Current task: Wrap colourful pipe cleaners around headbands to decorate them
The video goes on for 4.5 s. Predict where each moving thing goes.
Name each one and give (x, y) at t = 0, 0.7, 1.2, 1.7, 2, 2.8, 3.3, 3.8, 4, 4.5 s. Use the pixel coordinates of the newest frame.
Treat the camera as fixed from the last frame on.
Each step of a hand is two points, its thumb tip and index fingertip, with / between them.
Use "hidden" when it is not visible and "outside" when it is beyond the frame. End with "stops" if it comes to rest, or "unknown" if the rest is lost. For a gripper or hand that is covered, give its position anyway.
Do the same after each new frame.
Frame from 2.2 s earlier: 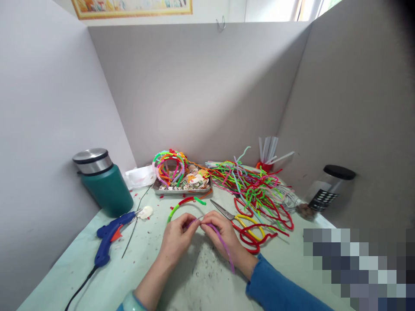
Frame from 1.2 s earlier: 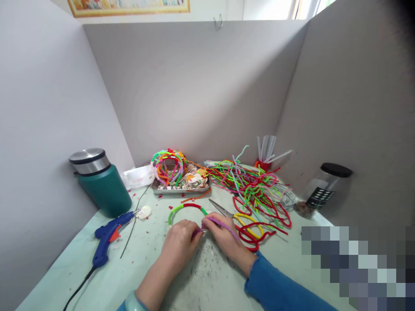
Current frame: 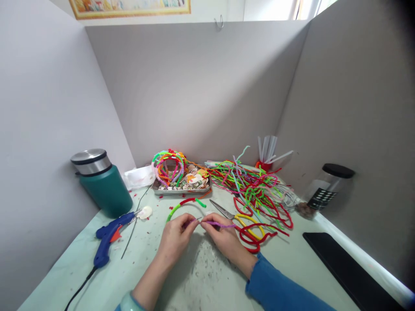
headband wrapped in green and red pipe cleaners: (180, 205) (182, 206) (177, 204) (179, 206) (180, 206) (176, 206) (177, 207) (176, 209) (172, 210) (170, 207)
purple pipe cleaner: (215, 224) (210, 230) (213, 224) (209, 219) (208, 221) (208, 225) (206, 220) (207, 226) (205, 229) (192, 222)
left hand: (197, 221)/(196, 226) (196, 231)/(199, 237) (195, 221)/(196, 224) (198, 222)/(197, 228) (198, 230)/(197, 237) (195, 221)/(196, 224) (196, 221)/(195, 226) (198, 233)/(198, 239) (194, 229)/(197, 233) (195, 222)/(194, 225)

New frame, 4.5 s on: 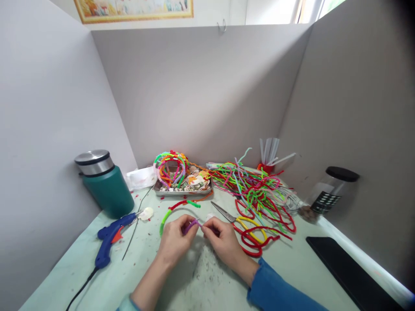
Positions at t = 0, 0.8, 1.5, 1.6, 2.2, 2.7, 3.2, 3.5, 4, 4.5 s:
purple pipe cleaner: (193, 224) (201, 229) (193, 225) (193, 225) (199, 227) (197, 232) (192, 225) (193, 226) (198, 233) (195, 226)
left hand: (197, 224)/(196, 227) (199, 232)/(198, 240) (197, 224)/(197, 226) (198, 224)/(197, 226) (197, 228)/(199, 232) (196, 231)/(199, 236) (198, 225)/(196, 227) (198, 225)/(197, 229) (199, 234)/(201, 238) (198, 225)/(199, 227)
right hand: (205, 228)/(204, 235) (209, 222)/(207, 226) (204, 229)/(204, 234) (204, 230)/(203, 232) (208, 223)/(207, 228) (204, 232)/(200, 236) (204, 230)/(203, 235) stops

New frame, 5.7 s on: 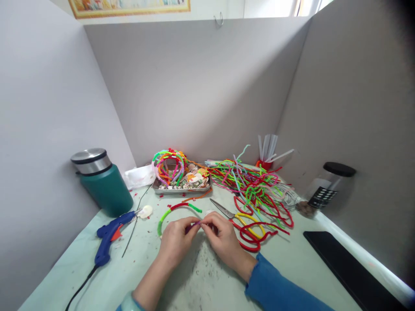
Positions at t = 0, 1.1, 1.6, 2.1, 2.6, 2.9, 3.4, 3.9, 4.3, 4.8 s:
headband wrapped in green and red pipe cleaners: (171, 210) (172, 209) (172, 208) (170, 207) (173, 208) (175, 208) (178, 208) (179, 208) (177, 204) (196, 188)
purple pipe cleaner: (195, 224) (193, 224) (198, 223) (199, 224) (197, 223) (197, 224) (198, 225) (198, 226) (197, 232) (208, 233)
left hand: (198, 224)/(201, 224) (196, 223)/(199, 225) (196, 224)/(200, 223) (196, 225)/(199, 223) (196, 226)/(198, 222) (198, 226)/(199, 224) (200, 227)/(198, 225) (201, 227)/(199, 224) (195, 230)/(197, 233) (202, 231)/(209, 235)
right hand: (205, 225)/(202, 228) (204, 223)/(204, 226) (206, 220)/(203, 222) (203, 222)/(201, 229) (201, 224)/(198, 227) (202, 223)/(201, 225) (204, 224)/(202, 226) (206, 227)/(200, 227) (207, 222)/(204, 220) (212, 210)/(209, 203)

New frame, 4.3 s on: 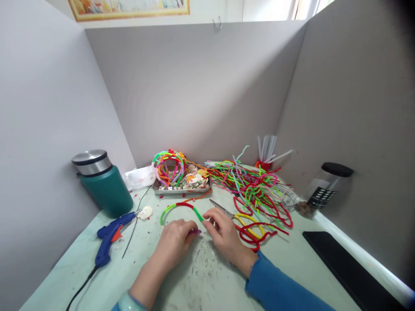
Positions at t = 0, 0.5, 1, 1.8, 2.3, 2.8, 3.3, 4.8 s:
headband wrapped in green and red pipe cleaners: (176, 205) (196, 189) (197, 187) (198, 200) (201, 209) (202, 216) (206, 224) (194, 224)
purple pipe cleaner: (196, 232) (207, 234) (196, 227) (179, 247) (180, 261) (179, 273) (178, 285) (185, 280)
orange pipe cleaner: (202, 197) (202, 197) (202, 197) (202, 197) (216, 194) (222, 191) (202, 202) (207, 196)
left hand: (195, 230)/(196, 233) (202, 231)/(209, 236) (181, 210)/(168, 200) (177, 205)/(180, 206) (182, 208)/(184, 210) (187, 213)/(187, 219) (190, 217)/(194, 220) (190, 212)/(190, 220)
right hand: (206, 222)/(204, 221) (212, 210)/(209, 204) (211, 215)/(210, 212) (208, 217)/(204, 217) (220, 196)/(216, 195) (219, 183)/(218, 186) (210, 199)/(204, 198) (187, 208)/(188, 217)

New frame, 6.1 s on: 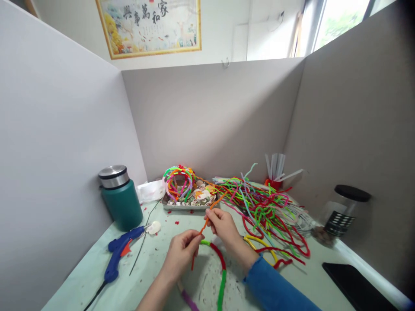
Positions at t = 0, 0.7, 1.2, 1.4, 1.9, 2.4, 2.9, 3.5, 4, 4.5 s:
orange pipe cleaner: (207, 221) (202, 244) (190, 262) (190, 263) (209, 249) (199, 226) (201, 225) (210, 219) (205, 215) (206, 221)
left hand: (204, 234)/(203, 243) (203, 231)/(206, 235) (203, 236)/(202, 244) (204, 238)/(206, 246) (212, 248)/(215, 258) (197, 229)/(199, 238) (200, 232)/(200, 241) (201, 234)/(203, 243) (200, 232)/(200, 241) (202, 238)/(204, 246)
right hand: (206, 210)/(206, 220) (204, 213)/(207, 219) (205, 212)/(207, 219) (208, 210)/(209, 214) (217, 204)/(218, 208) (202, 218)/(201, 224) (200, 220)/(203, 227) (203, 218)/(207, 226) (197, 225)/(203, 234) (206, 213)/(208, 221)

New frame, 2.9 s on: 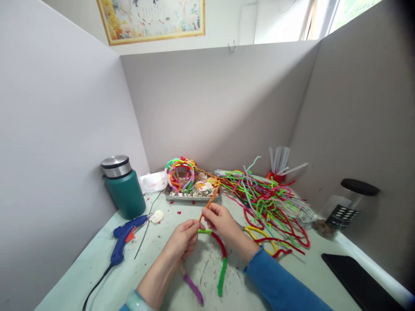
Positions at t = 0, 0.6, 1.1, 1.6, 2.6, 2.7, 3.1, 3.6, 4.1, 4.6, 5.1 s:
headband wrapped in green and red pipe cleaners: (207, 232) (208, 233) (205, 232) (209, 232) (205, 231) (206, 231) (205, 232) (203, 231) (198, 232) stops
orange pipe cleaner: (203, 215) (212, 209) (207, 206) (208, 212) (215, 202) (214, 207) (218, 204) (218, 206) (220, 209) stops
left hand: (202, 221)/(203, 230) (203, 223)/(205, 232) (202, 221)/(202, 230) (204, 227)/(206, 235) (197, 217)/(199, 227) (195, 216)/(196, 226) (201, 226)/(200, 230) (199, 228)/(197, 230) (191, 218)/(191, 221) (192, 215)/(195, 215) (191, 214)/(193, 217)
right hand: (202, 210)/(205, 217) (205, 209)/(209, 216) (199, 215)/(205, 224) (208, 204)/(210, 212) (201, 216)/(203, 222) (203, 214)/(205, 220) (201, 214)/(203, 221) (200, 216)/(200, 219) (197, 220)/(197, 225) (197, 217)/(199, 223) (197, 217)/(198, 222)

